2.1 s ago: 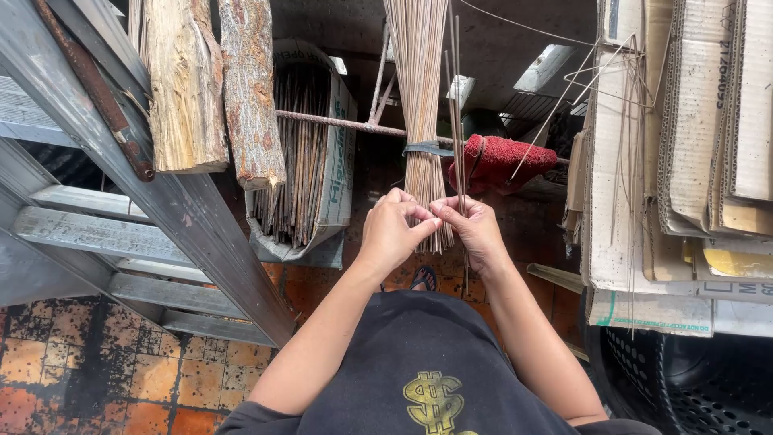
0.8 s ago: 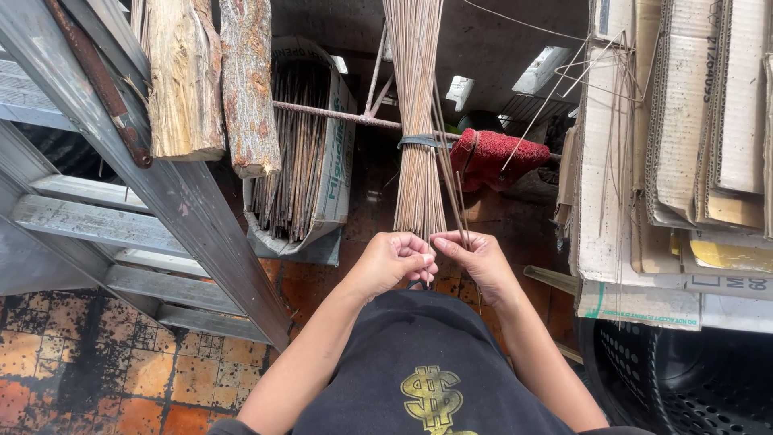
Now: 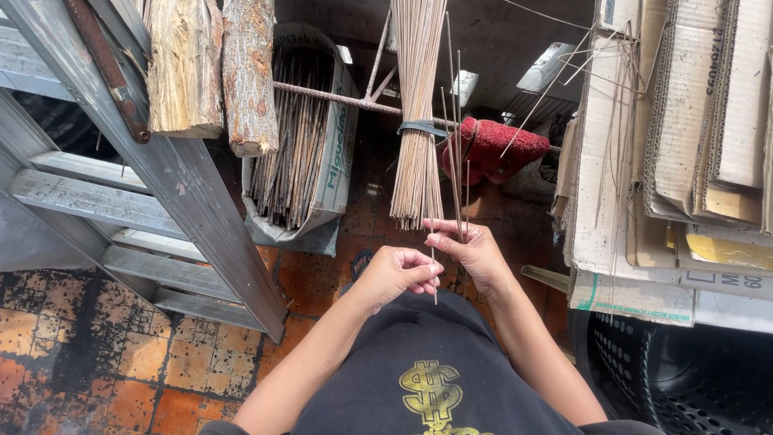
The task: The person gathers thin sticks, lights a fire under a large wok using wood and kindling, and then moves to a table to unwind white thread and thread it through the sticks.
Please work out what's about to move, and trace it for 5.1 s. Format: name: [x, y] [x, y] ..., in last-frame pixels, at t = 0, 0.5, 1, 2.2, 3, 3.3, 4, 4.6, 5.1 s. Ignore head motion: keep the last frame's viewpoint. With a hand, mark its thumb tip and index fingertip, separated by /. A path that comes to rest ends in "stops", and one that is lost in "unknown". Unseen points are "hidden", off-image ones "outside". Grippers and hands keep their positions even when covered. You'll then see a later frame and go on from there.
bunch of long thin sticks: [460, 193] [466, 183] [450, 262] [417, 376] [405, 376] [422, 378] [425, 367] [430, 370] [400, 371]
single thin broom stick: [432, 248] [439, 263] [426, 288] [382, 380] [302, 346] [304, 305] [290, 297] [343, 327] [311, 412]
left hand: [438, 270]/[440, 268] [446, 296]/[445, 291] [429, 254]/[430, 246] outside [267, 389]/[236, 339] [331, 336]/[334, 325] [320, 330]/[320, 326] [330, 352]/[324, 347] [320, 360]/[327, 354]
right hand: [424, 237]/[426, 219] [436, 232]/[433, 211] [418, 308]/[416, 298] [372, 419]/[378, 414] [363, 421]/[366, 419] [374, 419]/[378, 410] [385, 414]/[390, 406] [390, 422]/[393, 411] [363, 409]/[363, 401]

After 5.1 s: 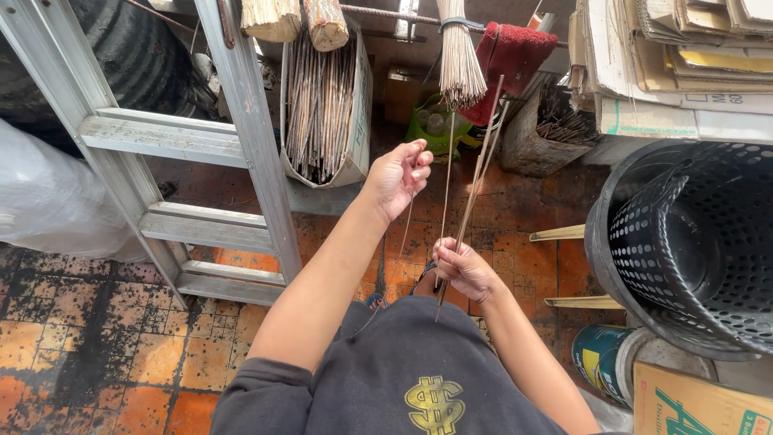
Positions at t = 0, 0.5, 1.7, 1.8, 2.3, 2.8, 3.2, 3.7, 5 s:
bunch of long thin sticks: [469, 208] [465, 210] [556, 171] [582, 162] [717, 2] outside outside outside [322, 246]
single thin broom stick: [411, 205] [436, 175] [439, 151] [449, 167] [513, 22] outside hidden hidden hidden
bunch of bent thin stick pieces: hidden hidden outside outside outside outside outside outside [376, 177]
left hand: [421, 144]/[425, 142] [442, 183]/[445, 175] [386, 142]/[383, 170] [406, 173]/[408, 184] [539, 69]/[554, 70] outside outside outside [382, 176]/[388, 189]
right hand: [438, 250]/[436, 247] [435, 244]/[432, 243] [505, 170]/[498, 167] [536, 152]/[526, 149] [630, 40]/[624, 31] outside outside outside [396, 142]/[375, 131]

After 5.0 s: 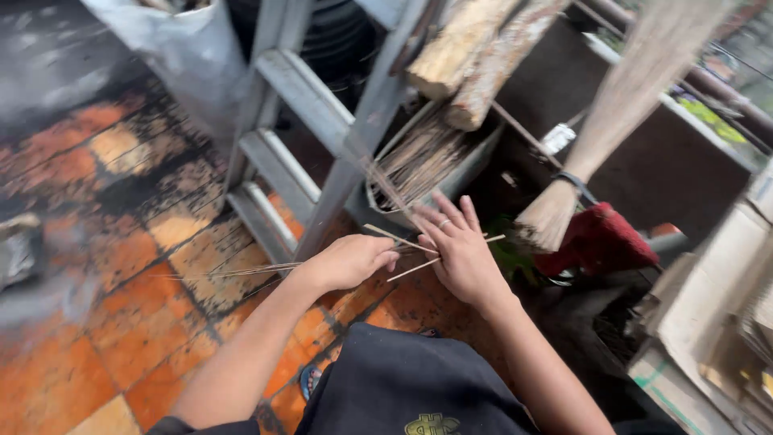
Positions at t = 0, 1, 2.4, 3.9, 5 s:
bunch of long thin sticks: [302, 265] outside outside outside outside
bunch of bent thin stick pieces: [393, 248] outside outside outside outside
left hand: [390, 253]/[389, 266] outside outside outside outside
right hand: [419, 239]/[411, 217] outside outside outside outside

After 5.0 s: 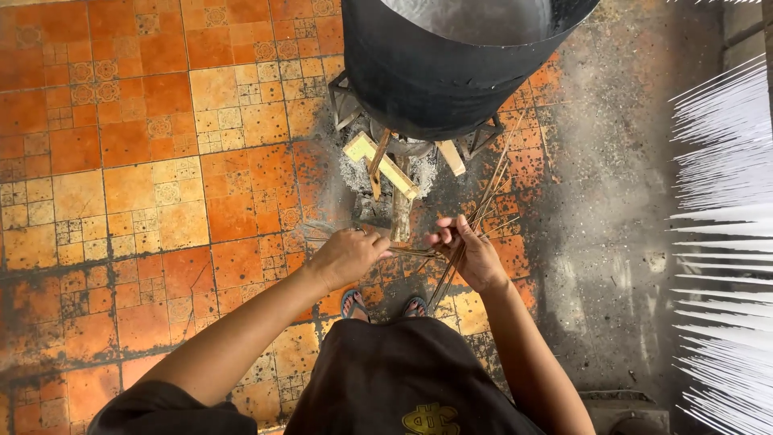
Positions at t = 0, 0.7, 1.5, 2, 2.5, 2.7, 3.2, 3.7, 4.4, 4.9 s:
bunch of long thin sticks: [477, 217] [489, 219] [553, 220] [538, 226] [447, 231] [414, 233] [467, 253] [481, 232] [540, 222] [454, 195]
bunch of bent thin stick pieces: [405, 251] [389, 262] [386, 251] [410, 253] [351, 225] [349, 223] [400, 295] [356, 244] [404, 239] [414, 202]
left hand: [387, 256]/[381, 247] [365, 273]/[357, 270] [363, 264]/[357, 262] [427, 270]/[437, 268] [365, 233]/[377, 246] [362, 225]/[374, 240] [425, 281]/[418, 295] [361, 249]/[370, 267] [400, 255]/[399, 276] [414, 216]/[404, 225]
right hand: [463, 215]/[437, 223] [463, 227]/[439, 212] [534, 217]/[519, 233] [515, 225]/[509, 245] [497, 255]/[469, 265] [421, 284]/[413, 301] [447, 253]/[437, 263] [457, 252]/[448, 262] [489, 239]/[468, 233] [436, 201]/[427, 194]

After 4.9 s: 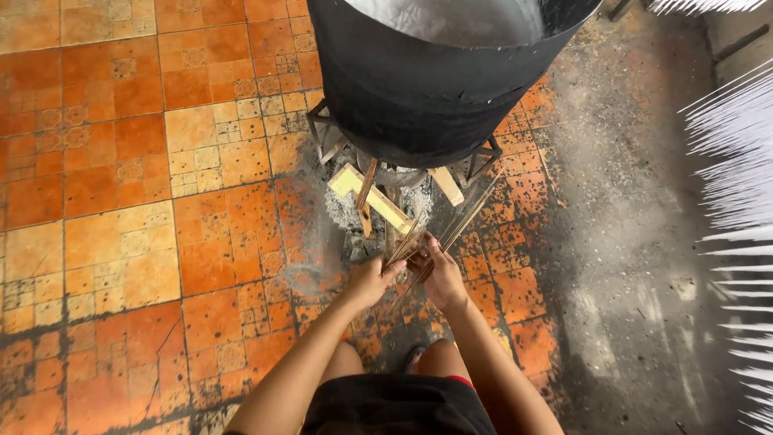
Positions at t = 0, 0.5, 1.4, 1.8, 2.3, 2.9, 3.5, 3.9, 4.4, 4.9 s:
bunch of long thin sticks: [455, 233] [423, 216] [447, 226] [452, 255] [462, 248] [462, 250] [480, 248] [496, 270] [484, 260] [448, 256]
bunch of bent thin stick pieces: [405, 245] [396, 235] [422, 246] [401, 189] [403, 173] stops
left hand: [405, 264]/[394, 275] [394, 247]/[388, 256] [406, 265]/[411, 266] [404, 204]/[405, 205] [407, 179]/[408, 181] [406, 188]/[410, 190] [439, 242]/[443, 244] [419, 242]/[419, 233] [436, 245]/[441, 256] [410, 224]/[412, 221]
right hand: [433, 242]/[421, 232] [403, 238]/[396, 235] [424, 242]/[419, 243] [440, 252]/[436, 247] [443, 251]/[436, 250] [445, 253]/[438, 251] [458, 254]/[454, 251] [473, 278]/[469, 274] [470, 261]/[465, 254] [443, 260]/[438, 258]

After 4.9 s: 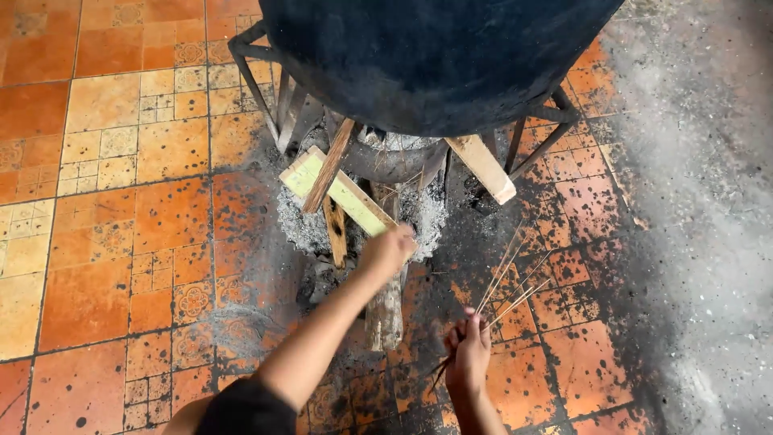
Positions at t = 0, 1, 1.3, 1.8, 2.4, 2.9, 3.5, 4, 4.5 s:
bunch of long thin sticks: [486, 308] [481, 292] [476, 291] [474, 290] [356, 335] [292, 349] [337, 335] [474, 309] [458, 317]
thin dark stick: hidden [397, 228] [396, 156] [421, 143] hidden hidden hidden hidden hidden
pale flat wood plank: [482, 168] [482, 168] [482, 168] [482, 168] [482, 168] [468, 173] [450, 154] stops
brown split wood stick: [329, 166] [329, 166] [329, 166] [329, 166] [329, 166] [329, 166] [329, 166] [329, 166] [310, 149]
left hand: [411, 243]/[416, 236] [404, 220]/[406, 224] [400, 157]/[402, 167] [423, 145]/[429, 148] [350, 307]/[378, 323] [309, 350]/[336, 375] [347, 333]/[361, 355] [296, 194]/[276, 193] [287, 174]/[283, 166]
right hand: [476, 315]/[465, 312] [475, 303]/[462, 305] [467, 301]/[454, 305] [464, 301]/[454, 302] [362, 368]/[368, 364] [489, 195]/[494, 191] [484, 164]/[493, 184] [472, 300]/[456, 313] [451, 311]/[438, 326]

